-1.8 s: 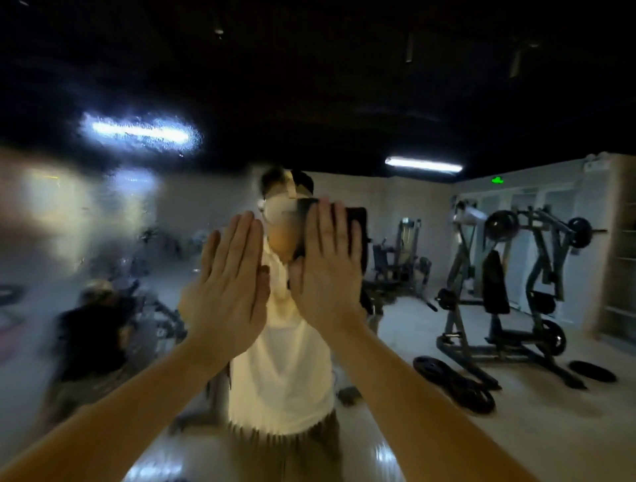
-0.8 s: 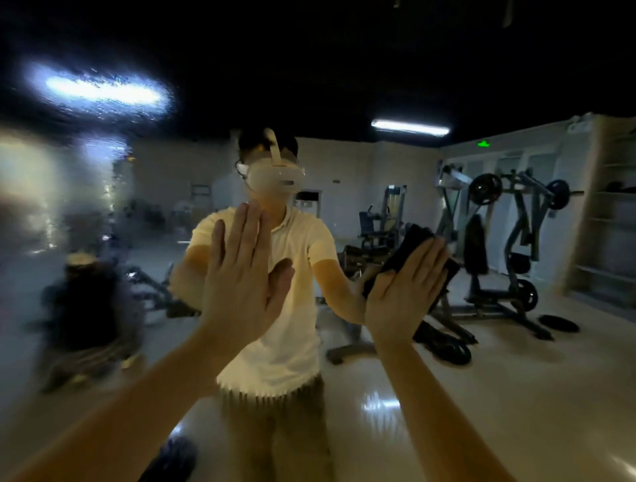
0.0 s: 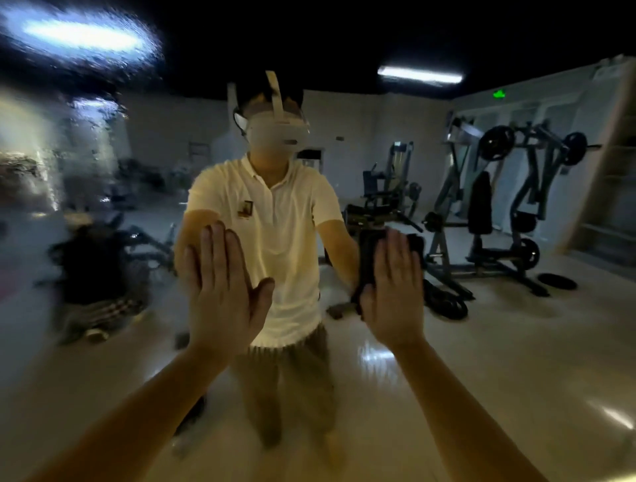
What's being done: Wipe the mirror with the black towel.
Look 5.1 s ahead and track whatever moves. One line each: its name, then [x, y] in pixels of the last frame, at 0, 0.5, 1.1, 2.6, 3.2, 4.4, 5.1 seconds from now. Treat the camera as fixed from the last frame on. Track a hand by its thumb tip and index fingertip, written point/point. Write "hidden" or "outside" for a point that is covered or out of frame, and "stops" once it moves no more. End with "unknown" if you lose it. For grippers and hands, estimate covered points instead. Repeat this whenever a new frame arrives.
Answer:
black towel: [391, 261] [356, 289] [318, 316] [349, 337] [301, 250] [273, 140] [295, 75]
left hand: [268, 274]/[225, 230] [249, 287]/[219, 241] [258, 345]/[200, 299] [242, 381]/[210, 338] [191, 267]/[125, 223] [139, 283]/[115, 218] [62, 142]/outside
right hand: [371, 277]/[385, 237] [338, 294]/[361, 266] [300, 334]/[299, 296] [324, 352]/[338, 317] [282, 276]/[265, 234] [246, 164]/[249, 105] [266, 95]/[294, 35]

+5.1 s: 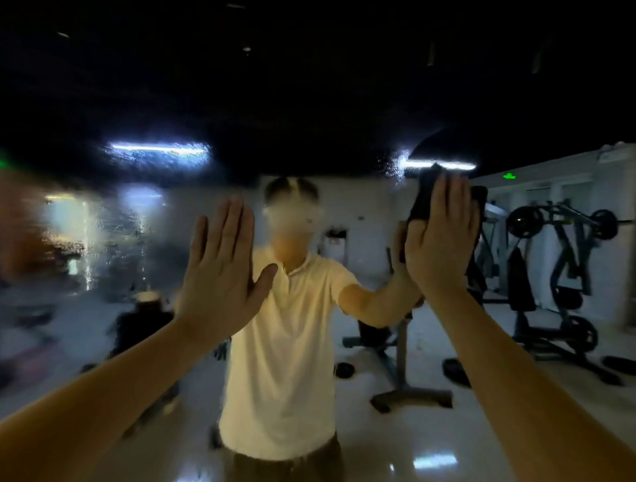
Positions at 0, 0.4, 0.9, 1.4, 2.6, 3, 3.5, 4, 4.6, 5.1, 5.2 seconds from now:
black towel: [447, 207] [284, 204] [451, 179] [246, 145] [261, 206] [174, 262] [374, 255] [275, 281] [232, 340] [396, 344] [367, 356]
left hand: [271, 260]/[240, 209] [228, 228]/[215, 179] [251, 203]/[215, 151] [149, 215]/[116, 159] [169, 259]/[124, 201] [128, 299]/[100, 256] [202, 308]/[147, 265] [170, 322]/[138, 274] [147, 389]/[122, 339] [197, 377]/[143, 336] [195, 380]/[144, 337]
right hand: [424, 221]/[444, 180] [257, 228]/[261, 176] [431, 170]/[461, 136] [211, 161]/[228, 108] [225, 221]/[244, 174] [150, 297]/[140, 252] [351, 270]/[373, 229] [248, 292]/[264, 249] [219, 369]/[204, 325] [383, 352]/[410, 321] [349, 360]/[378, 328]

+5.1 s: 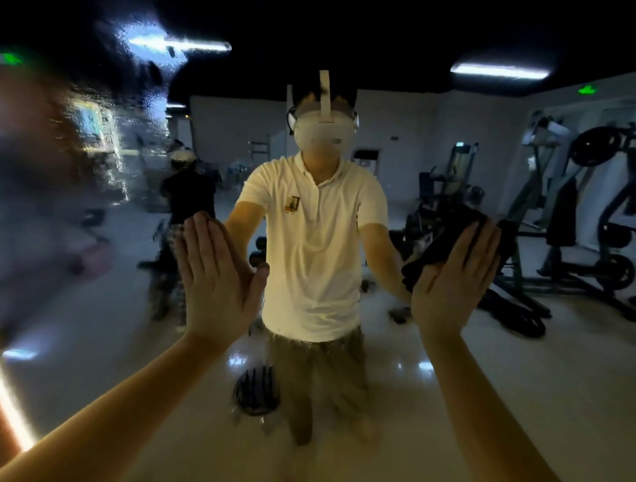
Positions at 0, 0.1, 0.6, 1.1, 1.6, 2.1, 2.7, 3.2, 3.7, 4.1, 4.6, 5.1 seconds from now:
black towel: [460, 248] [428, 258] [233, 286] [438, 282] [384, 288] [278, 313] [434, 347] [289, 351] [391, 373] [240, 329] [197, 207] [181, 192]
left hand: [261, 263]/[208, 221] [258, 266]/[209, 222] [210, 321]/[178, 273] [267, 331]/[198, 284] [267, 346]/[196, 284] [263, 344]/[198, 284] [254, 339]/[201, 285] [246, 370]/[224, 329] [256, 371]/[230, 329] [181, 347]/[155, 313] [122, 274]/[79, 230] [99, 195]/[33, 150]
right hand: [446, 255]/[480, 227] [409, 260]/[443, 231] [215, 315]/[199, 274] [417, 294]/[437, 257] [356, 307]/[373, 263] [270, 330]/[248, 303] [421, 353]/[455, 331] [279, 369]/[272, 343] [381, 373]/[414, 359] [216, 345]/[223, 311] [183, 231]/[173, 187] [164, 222]/[146, 178]

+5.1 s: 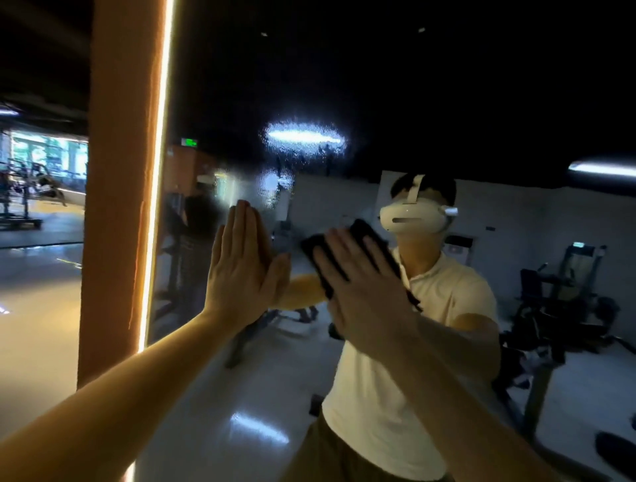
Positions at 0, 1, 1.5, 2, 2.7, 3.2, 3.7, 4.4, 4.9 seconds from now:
black towel: [352, 258] [389, 111] [325, 133] [243, 198] [201, 187] [235, 188] [221, 95] [186, 311] [292, 274]
left hand: [282, 250]/[248, 208] [259, 212]/[234, 162] [224, 202]/[217, 161] [186, 190]/[182, 154] [161, 201]/[158, 179] [234, 189]/[237, 169] [230, 96]/[222, 55] [199, 318]/[179, 287] [309, 311]/[309, 265]
right hand: [331, 284]/[324, 242] [354, 118]/[373, 68] [305, 164]/[299, 117] [218, 224]/[204, 197] [188, 213]/[172, 176] [234, 195]/[225, 149] [262, 191]/[262, 157] [275, 266]/[281, 232] [330, 260]/[321, 228]

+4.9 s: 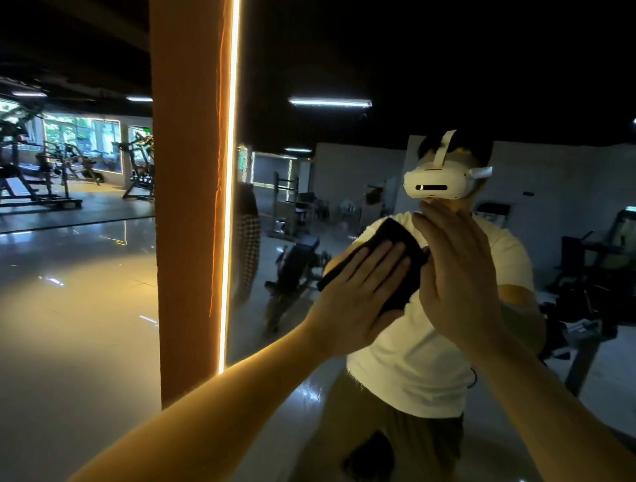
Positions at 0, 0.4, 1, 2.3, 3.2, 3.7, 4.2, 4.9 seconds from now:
black towel: [380, 265] [291, 279] [272, 316] [284, 425] [297, 440] [267, 418] [309, 356] [344, 362]
left hand: [401, 304]/[399, 255] [331, 292]/[288, 261] [303, 332]/[270, 295] [303, 388]/[306, 379] [285, 411]/[290, 400] [251, 354]/[252, 357] [297, 326]/[286, 310] [396, 365]/[369, 319]
right hand: [431, 253]/[419, 216] [423, 278]/[408, 247] [417, 320]/[402, 283] [318, 385]/[308, 368] [309, 394]/[311, 388] [286, 432]/[286, 424] [325, 360]/[325, 363] [412, 391]/[403, 365]

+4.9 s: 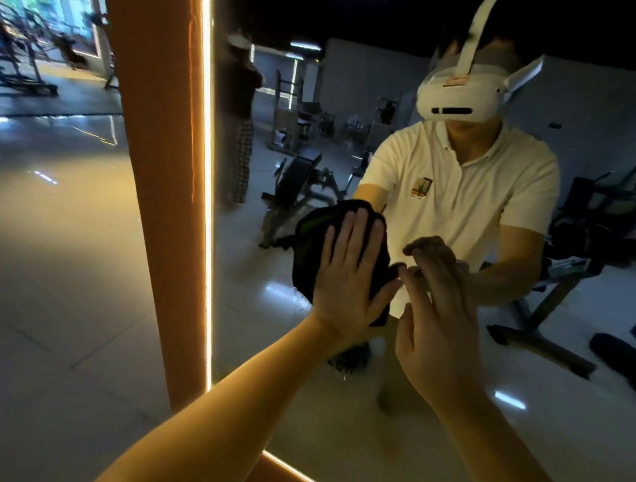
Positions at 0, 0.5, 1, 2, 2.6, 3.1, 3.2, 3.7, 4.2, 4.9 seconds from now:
black towel: [341, 260] [262, 266] [363, 329] [310, 337] [286, 310] [251, 335] [243, 333] [308, 391] [246, 376] [325, 434]
left hand: [398, 268]/[374, 218] [289, 268]/[272, 227] [394, 345]/[393, 308] [337, 346]/[328, 311] [311, 317]/[290, 279] [274, 338]/[259, 307] [267, 335]/[246, 303] [332, 406]/[331, 376] [268, 380]/[254, 350] [337, 448]/[347, 432]
right hand: [414, 293]/[406, 268] [374, 311]/[386, 265] [396, 348]/[409, 310] [350, 366]/[366, 346] [346, 383]/[366, 350] [353, 391]/[365, 373] [354, 398]/[368, 379] [356, 404]/[365, 392] [349, 420]/[359, 401] [350, 439]/[353, 416]

